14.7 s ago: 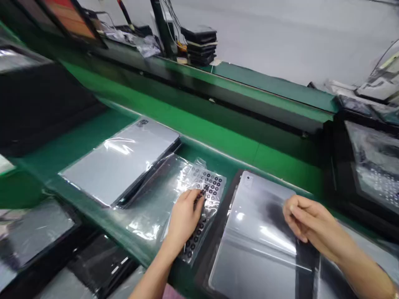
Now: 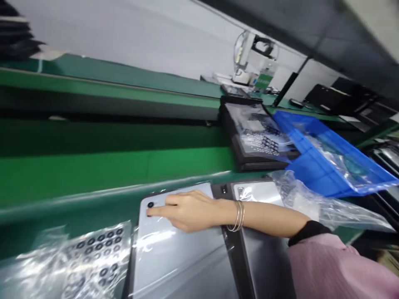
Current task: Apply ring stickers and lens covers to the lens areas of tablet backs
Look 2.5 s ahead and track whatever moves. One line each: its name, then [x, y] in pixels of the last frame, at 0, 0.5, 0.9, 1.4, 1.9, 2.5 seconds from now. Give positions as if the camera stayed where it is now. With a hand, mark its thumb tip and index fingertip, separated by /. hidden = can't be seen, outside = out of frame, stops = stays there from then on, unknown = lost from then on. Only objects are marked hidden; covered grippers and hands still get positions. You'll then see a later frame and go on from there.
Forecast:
right hand: [173, 214]/[152, 214] [267, 156]/[267, 146] [267, 162]/[257, 155] [257, 173]/[252, 165] [259, 163]/[254, 164] [261, 160]/[257, 164]

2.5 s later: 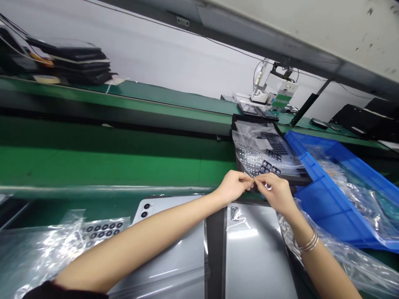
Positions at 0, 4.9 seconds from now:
right hand: [258, 181]/[254, 184] [219, 175]/[209, 172]

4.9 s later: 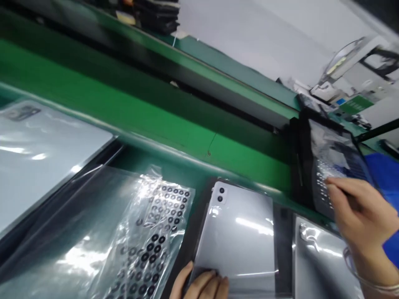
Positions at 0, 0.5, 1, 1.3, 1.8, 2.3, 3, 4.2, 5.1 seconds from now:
clear sheet of black lens covers: hidden [356, 195] [374, 199] outside outside outside [384, 202] [374, 212] hidden
black two-hole lens cover: hidden hidden hidden hidden outside outside outside [232, 236] [222, 194]
right hand: [326, 189]/[322, 183] [347, 200]/[346, 187] [362, 201]/[366, 188] [387, 232]/[394, 217] outside outside outside [257, 271]/[236, 254] [230, 210]/[224, 204]

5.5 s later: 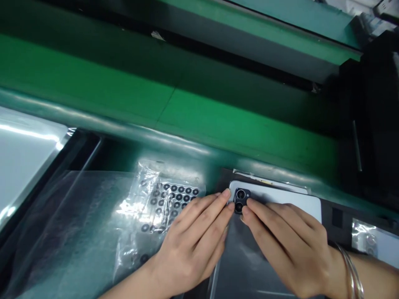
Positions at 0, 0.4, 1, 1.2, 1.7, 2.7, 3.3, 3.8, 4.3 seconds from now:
left hand: [215, 229]/[235, 209] [214, 229]/[233, 211] [219, 234]/[233, 217] [220, 232]/[232, 217] [221, 234]/[232, 220] [226, 224]/[240, 205] [234, 231]/[238, 214] [237, 232]/[239, 191] [232, 243]/[232, 216]
right hand: [263, 235]/[244, 216] [262, 231]/[243, 215] [259, 218]/[247, 218] [256, 221]/[247, 219] [256, 225]/[247, 224] [260, 223]/[248, 209] [257, 229]/[249, 230] [266, 212]/[248, 197] [263, 229]/[248, 223]

